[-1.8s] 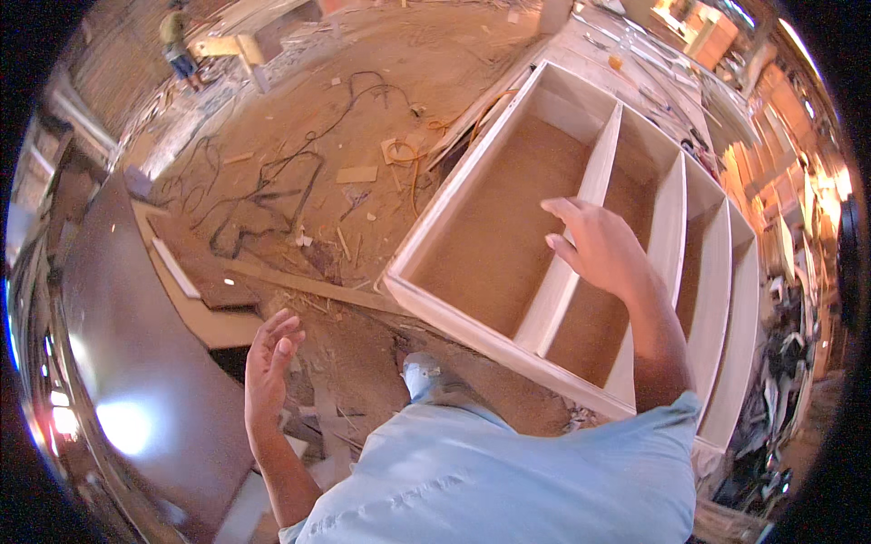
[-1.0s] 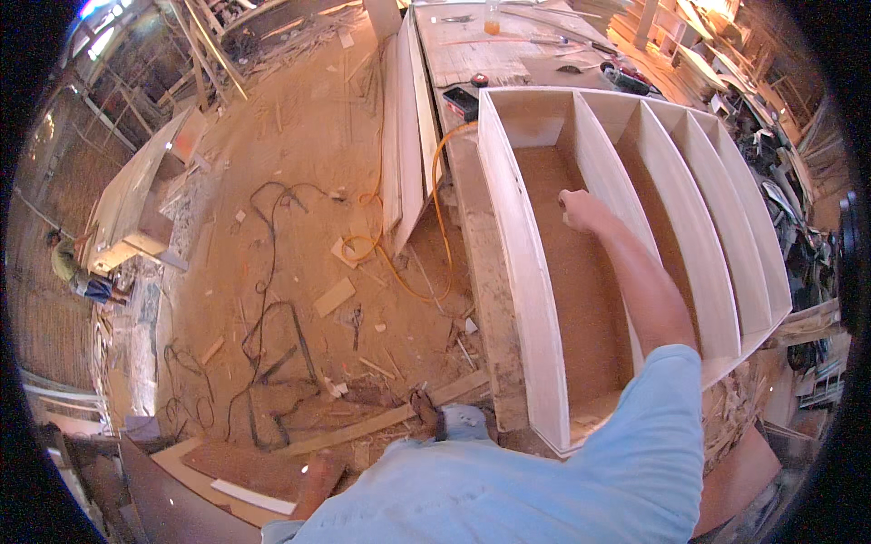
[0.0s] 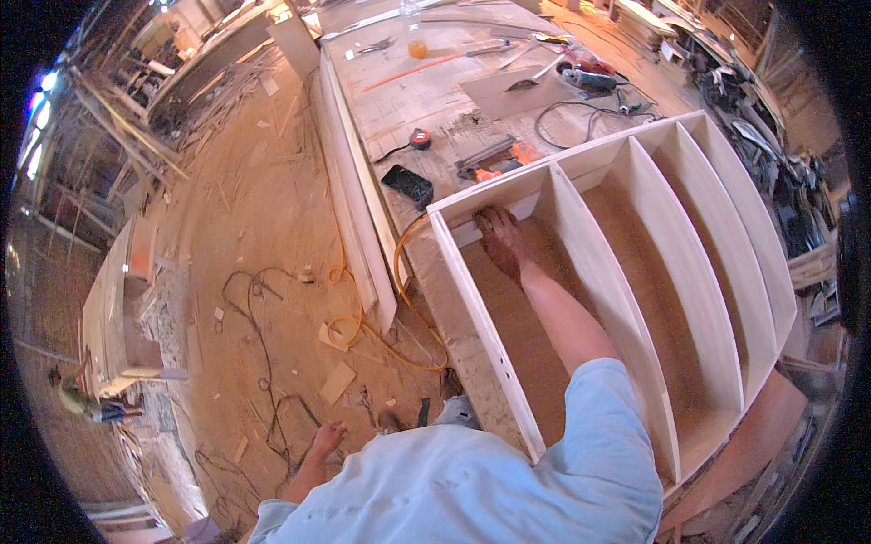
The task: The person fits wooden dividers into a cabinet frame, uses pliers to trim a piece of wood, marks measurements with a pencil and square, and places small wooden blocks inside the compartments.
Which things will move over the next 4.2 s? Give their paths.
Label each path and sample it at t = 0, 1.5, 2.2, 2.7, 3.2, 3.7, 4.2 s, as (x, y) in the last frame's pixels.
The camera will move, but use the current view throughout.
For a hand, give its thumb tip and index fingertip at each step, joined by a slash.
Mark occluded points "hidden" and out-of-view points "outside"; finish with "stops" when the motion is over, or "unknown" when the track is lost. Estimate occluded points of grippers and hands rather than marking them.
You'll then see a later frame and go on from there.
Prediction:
light plywood panel: (493, 220) (518, 208) (476, 146) (487, 146) (513, 171) (513, 183) (509, 433)
light plywood panel: (585, 181) (585, 181) (588, 187) (589, 189) (604, 184) (700, 215) (711, 525)
left hand: (344, 425)/(341, 423) (491, 258)/(489, 215) (466, 169)/(435, 137) (436, 195)/(430, 184) (463, 208)/(454, 200) (446, 216)/(432, 195) (415, 443)/(408, 403)
right hand: (486, 238)/(475, 214) (483, 226)/(484, 226) (488, 119)/(496, 110) (590, 205)/(586, 185) (601, 196)/(596, 190) (740, 199)/(736, 183) (713, 537)/(722, 524)

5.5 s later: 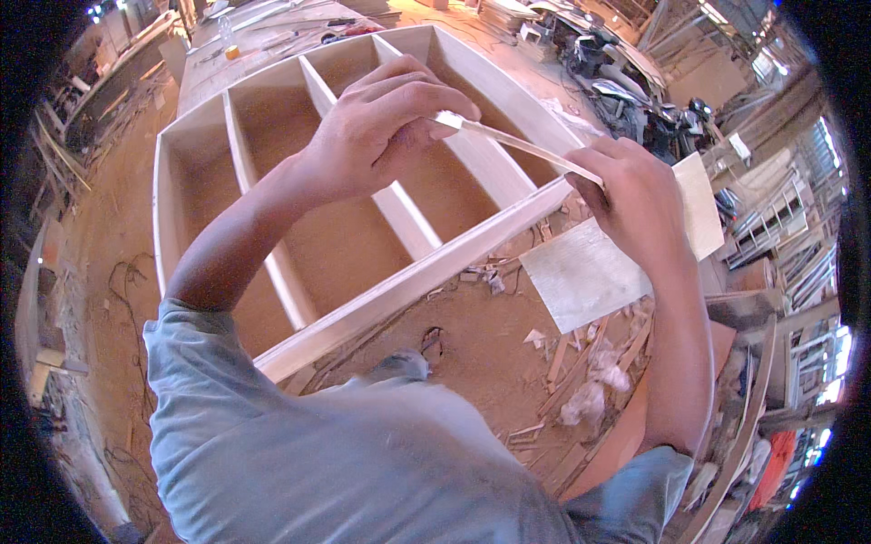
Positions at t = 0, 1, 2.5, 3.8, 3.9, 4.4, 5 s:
light plywood panel: (517, 144) (470, 196) (460, 235) (478, 245) stops
light plywood panel: (612, 252) (645, 146) (544, 157) (541, 169) (540, 168) (540, 172) (526, 121)
left hand: (447, 128)/(468, 107) (450, 202)/(456, 190) (484, 236)/(481, 241) (493, 231)/(476, 257) (491, 235)/(474, 257) (496, 231)/(481, 255) (489, 217)/(469, 236)
right hand: (584, 180)/(579, 161) (606, 119)/(587, 122) (491, 160)/(505, 168) (490, 162)/(507, 165) (489, 161)/(507, 165) (491, 162)/(506, 165) (511, 83)/(516, 110)

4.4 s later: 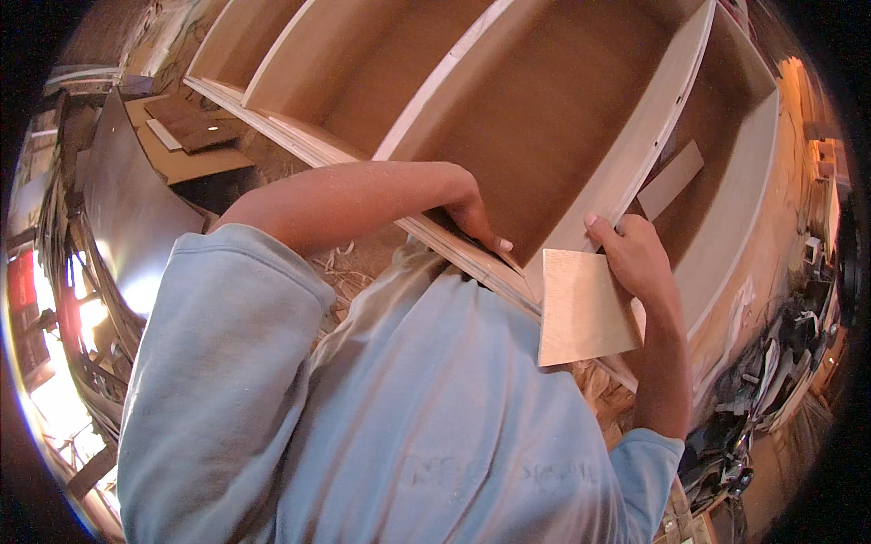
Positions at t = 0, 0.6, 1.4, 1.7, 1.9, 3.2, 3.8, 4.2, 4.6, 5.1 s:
light plywood panel: (474, 242) (466, 236) (442, 211) stops
light plywood panel: (588, 306) (659, 260) (637, 298) (622, 310) (605, 319) (627, 322) (619, 324) (622, 324) (633, 301) (632, 271)
left hand: (506, 254)/(485, 242) (513, 239)/(490, 220) (607, 273)/(617, 254) (590, 288)/(601, 272) (567, 289)/(586, 284) (574, 277)/(576, 278) (561, 274)/(570, 274) (553, 274)/(570, 274) (595, 258)/(611, 248) (606, 242)/(635, 211)
right hand: (591, 217)/(605, 244) (736, 220)/(699, 242) (661, 332)/(665, 328) (651, 346)/(654, 341) (644, 355)/(647, 348) (657, 372)/(662, 359) (655, 370)/(661, 358) (651, 373)/(666, 359) (643, 376)/(661, 343) (637, 298)/(641, 266)

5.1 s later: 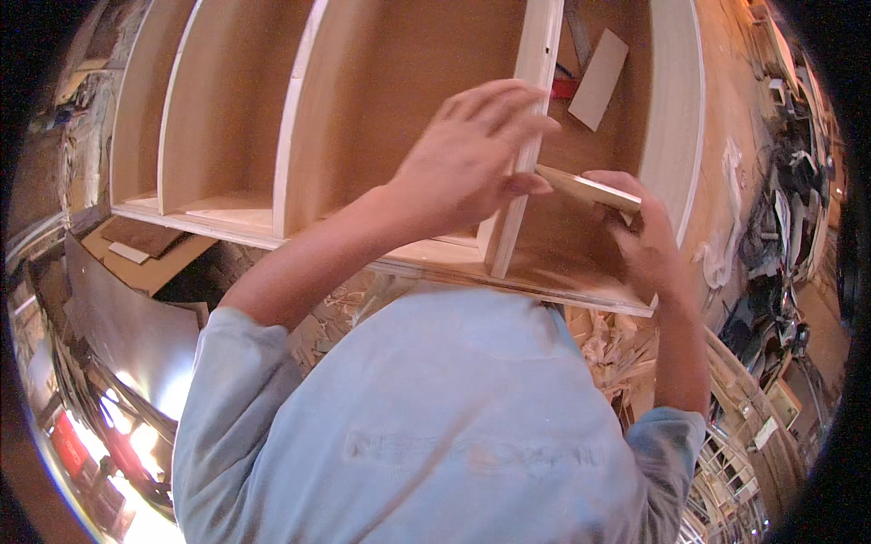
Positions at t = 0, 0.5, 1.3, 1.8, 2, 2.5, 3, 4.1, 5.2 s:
light plywood panel: (588, 193) (554, 253) (552, 248) (555, 252) (559, 255) (564, 254) hidden hidden hidden
left hand: (536, 181)/(552, 134) (492, 273)/(539, 212) (494, 279)/(509, 212) (496, 276)/(510, 216) (497, 276)/(511, 217) (499, 270)/(509, 213) (503, 270)/(525, 219) (503, 258)/(533, 217) (494, 262)/(523, 221)
right hand: (605, 219)/(596, 184) (552, 225)/(547, 216) (505, 226)/(493, 217) (499, 220)/(492, 212) (498, 229)/(493, 220) (509, 240)/(503, 229) (508, 244)/(499, 235) (503, 225)/(498, 216) (509, 204)/(506, 201)

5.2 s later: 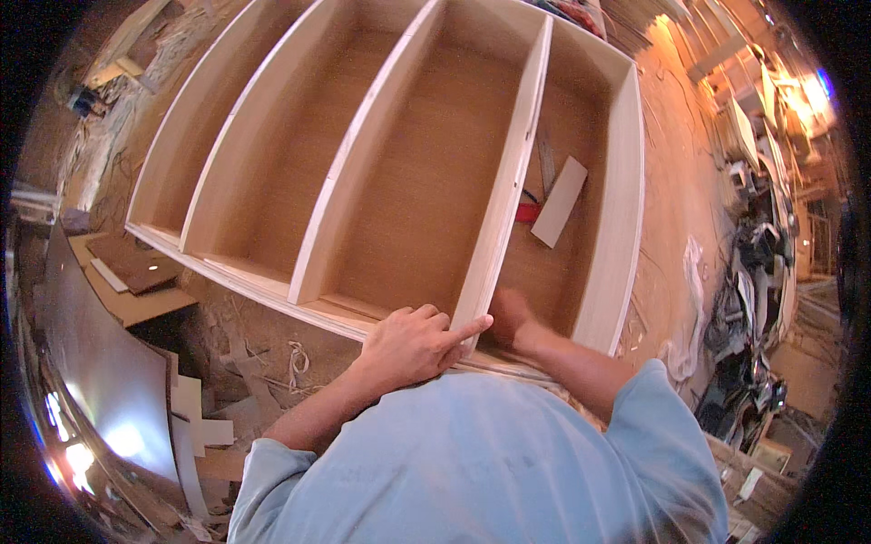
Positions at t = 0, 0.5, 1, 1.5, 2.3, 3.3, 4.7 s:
light plywood panel: (365, 309) (365, 309) (365, 309) (365, 309) (372, 316) (384, 318) (384, 318)
light plywood panel: hidden (532, 271) (625, 171) (433, 185) (411, 187) stops
wooden cabinet frame with shelves: (381, 156) (381, 156) (381, 156) (381, 156) (381, 156) (381, 156) (329, 169)
left hand: (460, 349)/(485, 317) (462, 350)/(487, 316) (454, 371)/(469, 333) (411, 363)/(401, 325) (423, 332)/(394, 331) (411, 320)/(386, 306) (171, 246)/(184, 240)
right hand: (475, 311)/(472, 309) (544, 236)/(547, 227) (688, 176)/(684, 160) (446, 141)/(457, 134) (539, 227)/(525, 239) (501, 266)/(481, 288) (495, 329)/(494, 316)

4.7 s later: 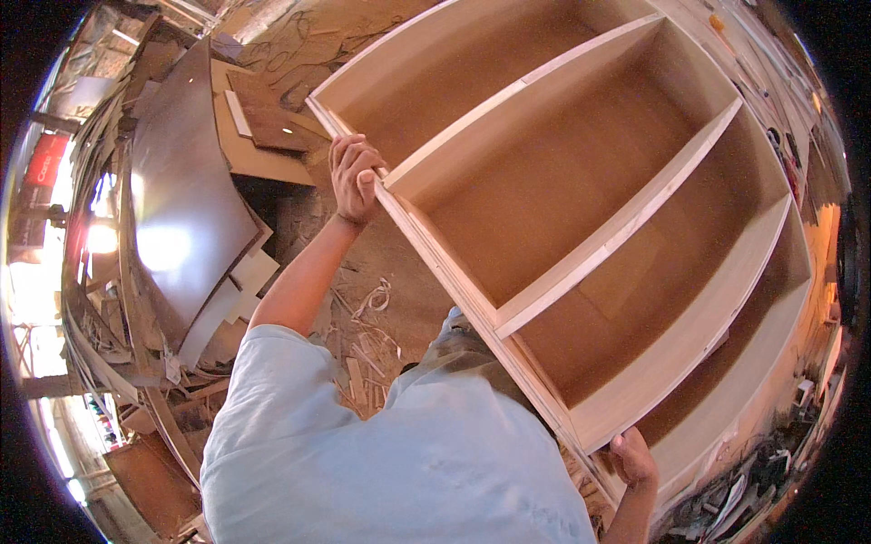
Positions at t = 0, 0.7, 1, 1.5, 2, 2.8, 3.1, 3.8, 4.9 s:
light plywood panel: (623, 272) (623, 272) (623, 272) (623, 272) (623, 272) (743, 130) (676, 111) (667, 110) (682, 93)
wooden cabinet frame with shelves: (599, 224) (597, 210) (600, 221) (610, 248) (612, 214) (580, 124) (590, 109) (602, 105) (608, 129)
left hand: (372, 169)/(381, 164) (357, 178)/(373, 174) (357, 175)/(374, 170) (363, 168)/(378, 161) (368, 165)/(384, 163) (388, 177)/(390, 167) (383, 177)/(385, 172) (380, 152)/(378, 162) (371, 168)/(370, 178)
right hand: (614, 440)/(606, 416) (607, 439)/(602, 420) (606, 436)/(601, 416) (593, 428)/(593, 415) (630, 278)/(650, 281) (749, 160)/(762, 160) (691, 100)/(692, 102) (686, 110)/(694, 114) (727, 188)/(714, 201)

